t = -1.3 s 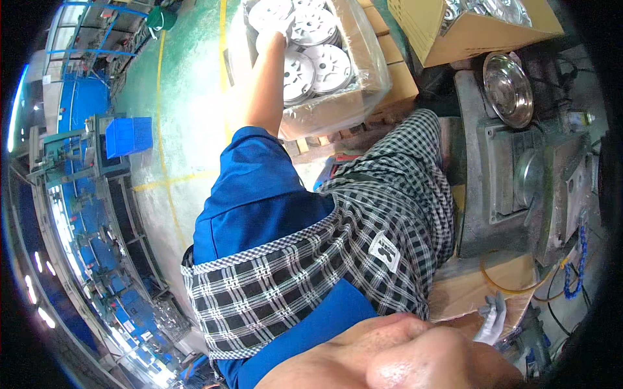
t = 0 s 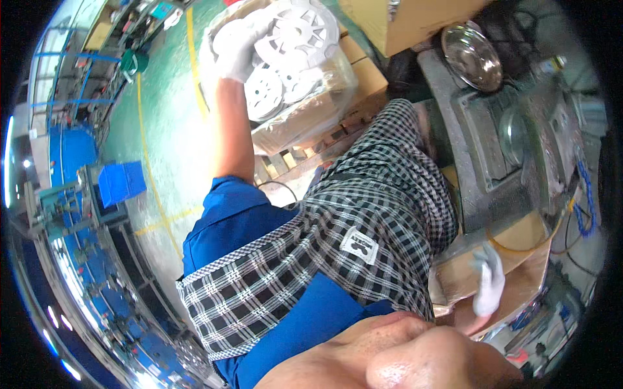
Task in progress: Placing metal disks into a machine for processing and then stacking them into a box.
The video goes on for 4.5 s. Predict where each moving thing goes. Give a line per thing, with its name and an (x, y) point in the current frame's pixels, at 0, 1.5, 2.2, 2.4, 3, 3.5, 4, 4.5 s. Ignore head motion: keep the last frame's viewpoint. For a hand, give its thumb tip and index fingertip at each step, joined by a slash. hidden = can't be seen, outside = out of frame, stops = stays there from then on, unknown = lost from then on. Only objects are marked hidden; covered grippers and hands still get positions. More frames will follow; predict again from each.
round silver metal disk: (300, 34) (554, 97) (560, 106) (563, 111) (560, 106) stops
left hand: (272, 26)/(274, 25) (563, 96)/(552, 62) (570, 105)/(550, 74) (573, 111)/(552, 79) (569, 104)/(551, 76) stops
right hand: (483, 263)/(485, 246) (488, 204)/(488, 188) (470, 215)/(471, 205) (469, 216)/(470, 206) (465, 215)/(466, 206) (458, 212)/(459, 204) stops

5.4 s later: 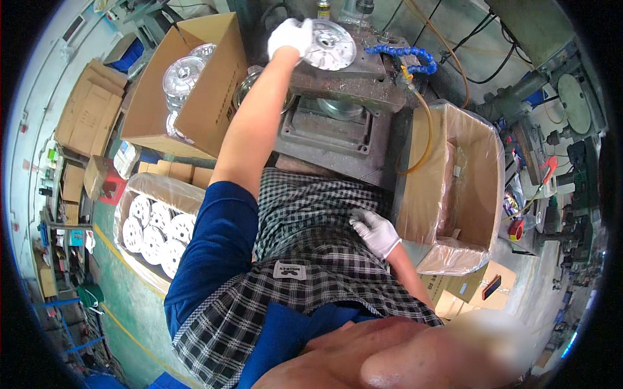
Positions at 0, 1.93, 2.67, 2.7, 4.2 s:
round silver metal disk: (172, 259) hidden (180, 268) (180, 268) (310, 159)
left hand: (311, 23)/(298, 29) (189, 207)/(187, 200) (160, 252)/(145, 251) (161, 252)/(147, 251) (313, 153)/(282, 120)
right hand: (355, 223)/(356, 211) (428, 287)/(437, 267) (445, 215)/(458, 204) (446, 215)/(459, 204) (332, 152)/(325, 142)

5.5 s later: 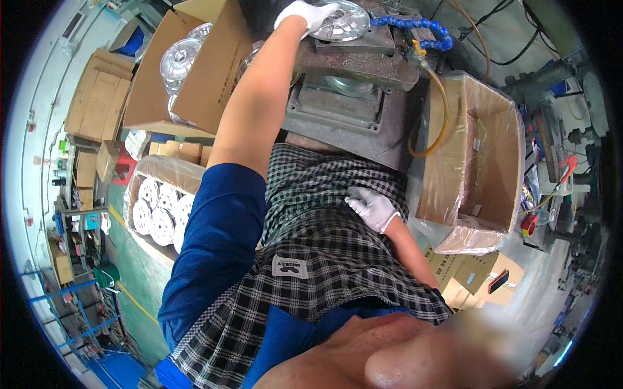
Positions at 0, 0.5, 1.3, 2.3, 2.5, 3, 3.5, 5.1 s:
round silver metal disk: (339, 20) (341, 27) (338, 30) (340, 29) (334, 25) (275, 198) (315, 215) hidden
left hand: (338, 12)/(305, 16) (339, 16)/(310, 18) (339, 15)/(313, 20) (340, 17)/(312, 20) (335, 13)/(303, 14) (300, 160)/(297, 152) unknown
right hand: (348, 203)/(351, 192) (347, 204)/(351, 193) (333, 193)/(336, 175) (345, 206)/(350, 191) (349, 210)/(353, 195) (323, 204)/(342, 152) (371, 215)/(365, 198) (523, 148)/(519, 141)

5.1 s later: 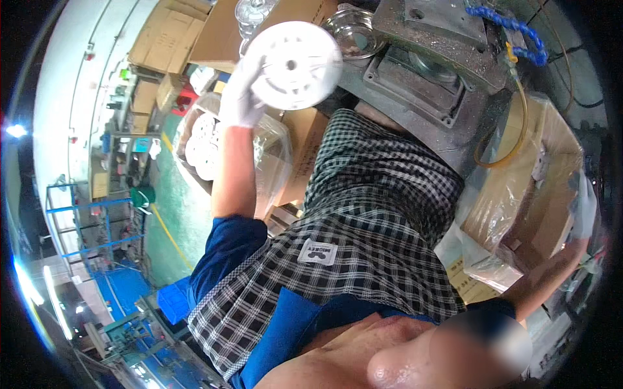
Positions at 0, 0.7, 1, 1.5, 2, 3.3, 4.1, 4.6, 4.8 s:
round silver metal disk: (292, 65) (345, 80) (383, 95) (379, 16) outside stops
left hand: (251, 64)/(257, 53) (331, 98)/(332, 84) (351, 126)/(346, 70) (384, 2)/outside outside outside stops
right hand: (578, 178)/(575, 169) (406, 101)/(382, 104) (396, 111)/(392, 99) (391, 150)/(391, 134) (415, 186)/(415, 176) (396, 187)/(405, 174) (388, 183)/(397, 170) (390, 185)/(400, 171) (391, 187)/(401, 173)

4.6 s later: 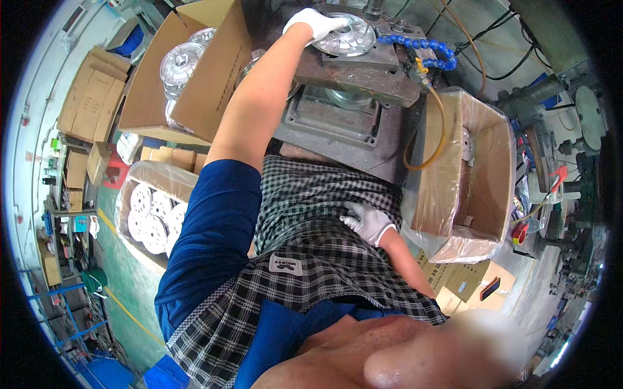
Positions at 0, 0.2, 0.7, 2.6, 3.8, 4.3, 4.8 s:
round silver metal disk: (345, 35) (347, 36) (341, 30) hidden hidden (464, 179) (464, 179)
round silver metal disk: hidden hidden hidden hidden (298, 194) (321, 127) (340, 37)
left hand: (348, 25)/(317, 28) (351, 26)/(319, 30) (326, 7)/(300, 10) (123, 203)/(129, 206) (252, 202)/(260, 185) (314, 118)/(291, 100) (336, 25)/(305, 23)
right hand: (344, 220)/(348, 204) (345, 221)/(350, 206) (346, 226)/(352, 210) (507, 198)/(510, 182) (301, 161)/(273, 185) (347, 144)/(341, 142) (356, 199)/(354, 188)

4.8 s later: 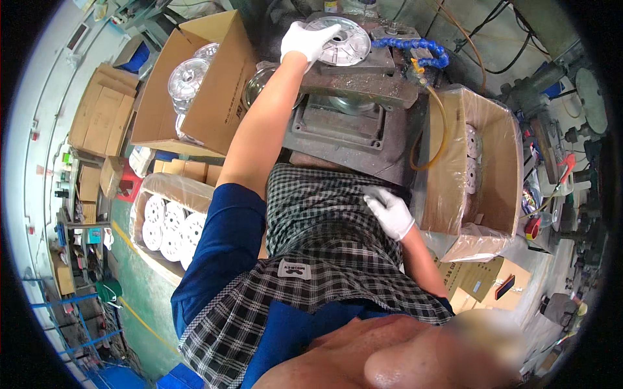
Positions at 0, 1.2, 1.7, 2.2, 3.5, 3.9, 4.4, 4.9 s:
round silver metal disk: (340, 41) (347, 39) (343, 41) (327, 28) (345, 38) (345, 38) (306, 46) (369, 177)
left hand: (335, 30)/(304, 30) (345, 27)/(315, 32) (340, 31)/(313, 34) (331, 14)/(315, 24) (341, 25)/(317, 29) (343, 27)/(318, 31) (279, 31)/(277, 39) (359, 168)/(358, 174)
right hand: (368, 200)/(366, 190) (380, 212)/(382, 200) (380, 217)/(382, 203) (366, 200)/(369, 191) (362, 216)/(364, 205) (362, 215)/(365, 202) (365, 226)/(369, 211) (412, 179)/(408, 159)

